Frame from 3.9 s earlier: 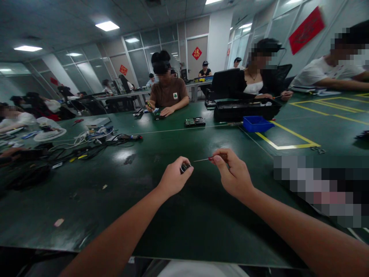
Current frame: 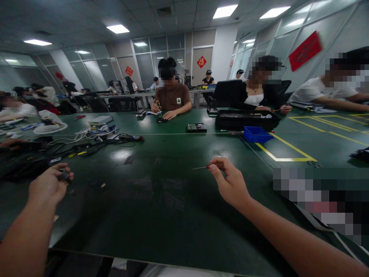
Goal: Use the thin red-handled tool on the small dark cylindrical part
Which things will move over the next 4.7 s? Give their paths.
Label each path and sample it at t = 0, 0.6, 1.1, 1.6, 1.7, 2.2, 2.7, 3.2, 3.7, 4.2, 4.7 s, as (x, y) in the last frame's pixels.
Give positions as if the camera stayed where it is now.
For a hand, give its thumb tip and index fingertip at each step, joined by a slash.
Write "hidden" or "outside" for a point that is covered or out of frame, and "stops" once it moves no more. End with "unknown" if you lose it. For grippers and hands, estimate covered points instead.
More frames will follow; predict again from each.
thin red-handled screwdriver: (207, 167) (206, 173) (208, 170) (207, 166) (207, 167) (207, 168) (209, 168) (212, 165) (215, 161) stops
small dark cylindrical part: (64, 176) (164, 158) (186, 168) (187, 169) (187, 170) (188, 171) (190, 172) (189, 171) (188, 168) (205, 199) (179, 166)
small round metal insert: hidden hidden hidden hidden hidden hidden hidden (196, 173) (211, 201) (211, 201) hidden
left hand: (66, 175)/(65, 167) (164, 156)/(170, 151) (189, 174)/(192, 164) (193, 175)/(194, 166) (193, 176)/(194, 166) (194, 177)/(196, 167) (194, 178)/(196, 167) (194, 176)/(197, 166) (192, 175)/(194, 166) (216, 208)/(211, 199) (189, 167)/(189, 169)
right hand: (212, 166)/(209, 163) (207, 168)/(206, 170) (214, 166)/(210, 164) (212, 164)/(210, 163) (210, 164)/(210, 164) (209, 165)/(212, 168) (214, 163)/(211, 161) (219, 156)/(215, 160) (223, 157)/(219, 157) stops

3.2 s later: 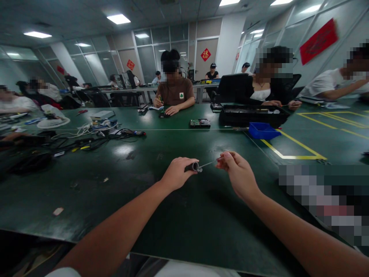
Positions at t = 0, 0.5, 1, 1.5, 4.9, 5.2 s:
small dark cylindrical part: (192, 167) (191, 164) (209, 195) (182, 162) hidden hidden
small dark cylindrical part: hidden hidden hidden hidden (53, 180) (95, 160)
small round metal insert: (199, 168) (214, 197) (215, 197) hidden hidden hidden
left hand: (197, 171)/(200, 162) (195, 170)/(197, 162) (219, 204)/(214, 195) (192, 163)/(192, 164) (59, 175)/(56, 169) (97, 157)/(99, 149)

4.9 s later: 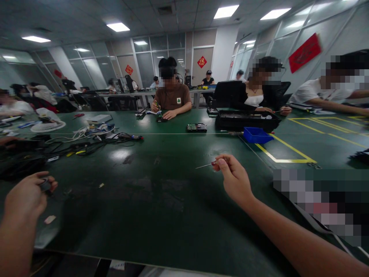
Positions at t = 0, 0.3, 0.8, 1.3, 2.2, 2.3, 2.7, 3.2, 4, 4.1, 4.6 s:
thin red-handled screwdriver: (212, 164) (212, 164) (211, 165) (210, 166) (209, 164) (208, 165) (204, 168) (207, 167) (210, 164) stops
small dark cylindrical part: (46, 186) (91, 165) (177, 156) (189, 171) (188, 167) (188, 167) (187, 166) (188, 168) stops
left hand: (53, 181)/(50, 175) (93, 163)/(95, 155) (178, 156)/(181, 150) (193, 176)/(196, 166) (193, 173)/(195, 162) (193, 172)/(195, 161) (192, 171)/(193, 160) (193, 173)/(195, 162) stops
right hand: (219, 159)/(215, 159) (219, 159)/(215, 160) (216, 161)/(213, 161) (216, 163)/(213, 161) (213, 162)/(213, 162) (212, 163)/(213, 163) (207, 170)/(207, 167) (210, 167)/(208, 166) (215, 159)/(212, 160) stops

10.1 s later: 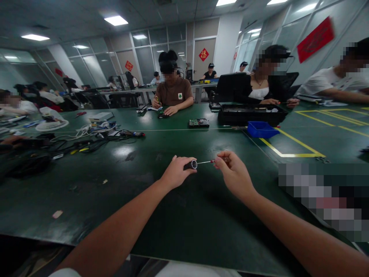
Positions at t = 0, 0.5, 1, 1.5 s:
small dark cylindrical part: (191, 165) (190, 164) (191, 166) (185, 156)
small round metal insert: (194, 165) (193, 163) (195, 165) (201, 175)
left hand: (196, 170)/(197, 161) (193, 169)/(195, 160) (195, 171)/(197, 161) (190, 161)/(189, 153)

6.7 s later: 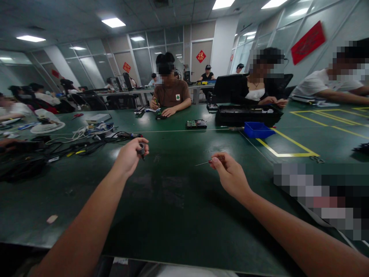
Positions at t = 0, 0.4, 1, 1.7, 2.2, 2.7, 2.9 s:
small dark cylindrical part: (142, 150) (189, 163) stops
left hand: (142, 150)/(147, 143) (189, 162)/(195, 161) (192, 170)/(193, 162) stops
right hand: (213, 158)/(211, 159) (210, 160)/(208, 163) (210, 162)/(207, 159) (210, 164)/(206, 166) (212, 163)/(205, 164) (219, 152)/(215, 157) (218, 153)/(214, 157)

